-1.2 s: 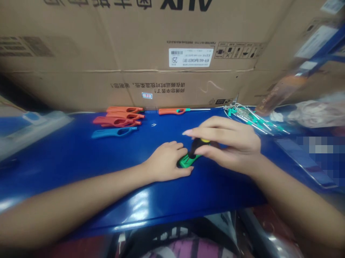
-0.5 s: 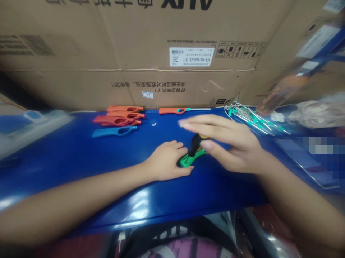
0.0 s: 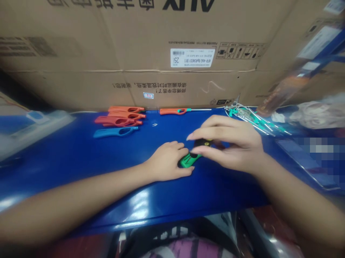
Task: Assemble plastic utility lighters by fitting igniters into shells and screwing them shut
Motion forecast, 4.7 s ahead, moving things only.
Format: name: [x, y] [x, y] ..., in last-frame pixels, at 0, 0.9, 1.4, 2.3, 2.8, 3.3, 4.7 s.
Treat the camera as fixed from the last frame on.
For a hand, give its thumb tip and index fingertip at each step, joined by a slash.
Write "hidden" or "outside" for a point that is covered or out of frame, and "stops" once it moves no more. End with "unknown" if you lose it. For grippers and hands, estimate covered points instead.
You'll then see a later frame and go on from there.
green utility lighter: [189, 159] [192, 157] [192, 158] [188, 161] [186, 163] [195, 149] [181, 107]
black and yellow screwdriver: [201, 145] [194, 141] [198, 145] [199, 150] [195, 159] [234, 99] [252, 141]
left hand: [193, 168]/[187, 160] [193, 168]/[186, 160] [194, 169]/[184, 161] [193, 168]/[188, 160] [193, 168]/[193, 158] [181, 163]/[177, 150] [170, 108]/[169, 108]
right hand: [199, 148]/[187, 141] [198, 143]/[183, 134] [204, 143]/[186, 137] [194, 157]/[186, 145] [198, 157]/[184, 158] [233, 97]/[234, 96] [247, 139]/[241, 137]

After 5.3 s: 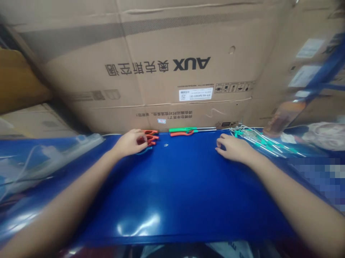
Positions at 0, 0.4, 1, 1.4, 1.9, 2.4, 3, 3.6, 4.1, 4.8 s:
red lighter shell half: [148, 141] [143, 143] [143, 141] [141, 142] [141, 141] [177, 165] [184, 159] stops
red lighter shell half: [149, 144] [145, 145] [145, 144] [143, 145] [143, 144] [179, 177] [189, 165] [189, 172] stops
left hand: [148, 142]/[145, 143] [138, 144]/[137, 144] [144, 143]/[141, 143] [137, 144]/[137, 145] [135, 140]/[133, 144] [178, 166]/[185, 164] [179, 167]/[181, 156] [182, 174]/[185, 159] [174, 168]/[184, 163] [180, 177]/[186, 166]
right hand: [217, 148]/[221, 149] [210, 149]/[213, 152] [203, 151]/[205, 155] [204, 152]/[206, 155] [205, 152]/[206, 154] [191, 176]/[184, 168] [205, 161]/[205, 159] [205, 175]/[204, 175] [200, 168]/[200, 168] [199, 167]/[195, 165]

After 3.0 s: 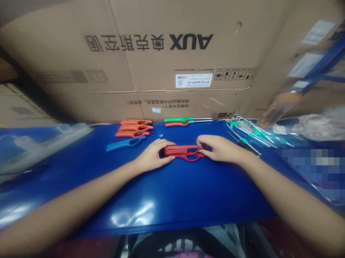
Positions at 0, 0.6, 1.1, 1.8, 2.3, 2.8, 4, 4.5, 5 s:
red lighter shell half: [185, 156] [185, 163] [184, 163] [184, 162] [184, 163] [190, 163] [188, 160] stops
metal igniter tube with wires and green collar: hidden hidden hidden hidden hidden [240, 131] [203, 147] [204, 153] [206, 161]
left hand: [174, 158]/[177, 147] [177, 165]/[180, 150] [170, 159]/[180, 154] [176, 168]/[182, 157] [176, 170]/[184, 162] [178, 170]/[185, 159] [187, 150]/[187, 147] [184, 152]/[188, 148] [192, 165]/[194, 161]
right hand: [202, 151]/[201, 150] [201, 166]/[200, 166] [197, 159]/[196, 159] [195, 157]/[191, 156] [196, 159]/[194, 158] [239, 134]/[241, 133] [207, 147]/[205, 150] [200, 152]/[204, 159] [199, 163]/[199, 166]

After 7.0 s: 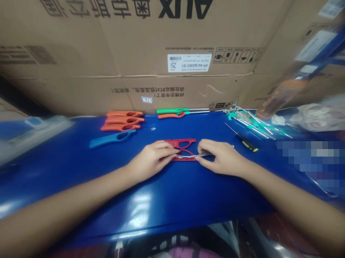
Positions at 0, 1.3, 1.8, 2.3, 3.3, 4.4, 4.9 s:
metal igniter tube with wires and green collar: [202, 155] [208, 155] [203, 155] [199, 157] [199, 160] stops
left hand: [175, 156]/[181, 153] [175, 154]/[181, 153] [175, 154]/[181, 153] [180, 162]/[185, 160] [179, 155]/[181, 154] [176, 155]/[182, 152] [178, 157]/[181, 157]
right hand: [199, 157]/[204, 156] [199, 158]/[200, 160] [197, 155]/[199, 160] [200, 156]/[193, 156] [194, 161]/[194, 162] [193, 166]/[194, 165] [194, 163]/[190, 162]

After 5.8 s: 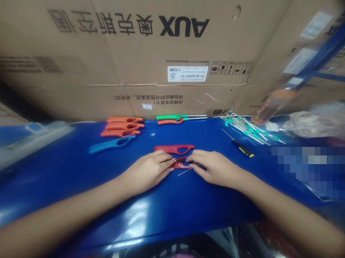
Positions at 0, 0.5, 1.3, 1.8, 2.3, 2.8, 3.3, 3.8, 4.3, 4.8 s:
metal igniter tube with wires and green collar: [198, 165] [199, 165] [200, 166] [197, 164] [197, 164] [197, 164] [194, 166] [215, 163] stops
left hand: [173, 168]/[176, 164] [177, 170]/[183, 162] [173, 167]/[183, 160] [171, 168]/[184, 166] [173, 167]/[184, 166] [170, 168]/[185, 167] [172, 169]/[184, 166] [173, 168]/[184, 165] [175, 169]/[183, 165] [174, 166]/[182, 162]
right hand: [192, 166]/[186, 164] [192, 162]/[190, 166] [194, 171]/[196, 173] [192, 165]/[188, 165] [193, 165]/[189, 167] [192, 164]/[190, 165] [194, 163]/[193, 167] [202, 151]/[199, 153] [244, 127]/[241, 122] [231, 125]/[224, 125]

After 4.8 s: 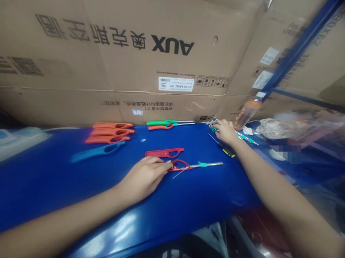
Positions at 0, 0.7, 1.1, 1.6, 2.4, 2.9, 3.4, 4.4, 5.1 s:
red lighter shell half: [174, 166] [173, 166] [174, 166] [173, 167] [172, 166] [172, 167] [170, 167] [167, 170] [167, 171]
small green plastic trigger: hidden [214, 132] [196, 141] [193, 142] [193, 142] [193, 141] [191, 144] [176, 166] [174, 168]
right hand: [215, 130]/[210, 130] [210, 133]/[211, 134] [195, 140]/[194, 138] [195, 143]/[191, 144] [196, 140]/[199, 145] [193, 139]/[192, 141] [195, 147]/[197, 149] [182, 168]/[185, 169] [181, 169]/[184, 172]

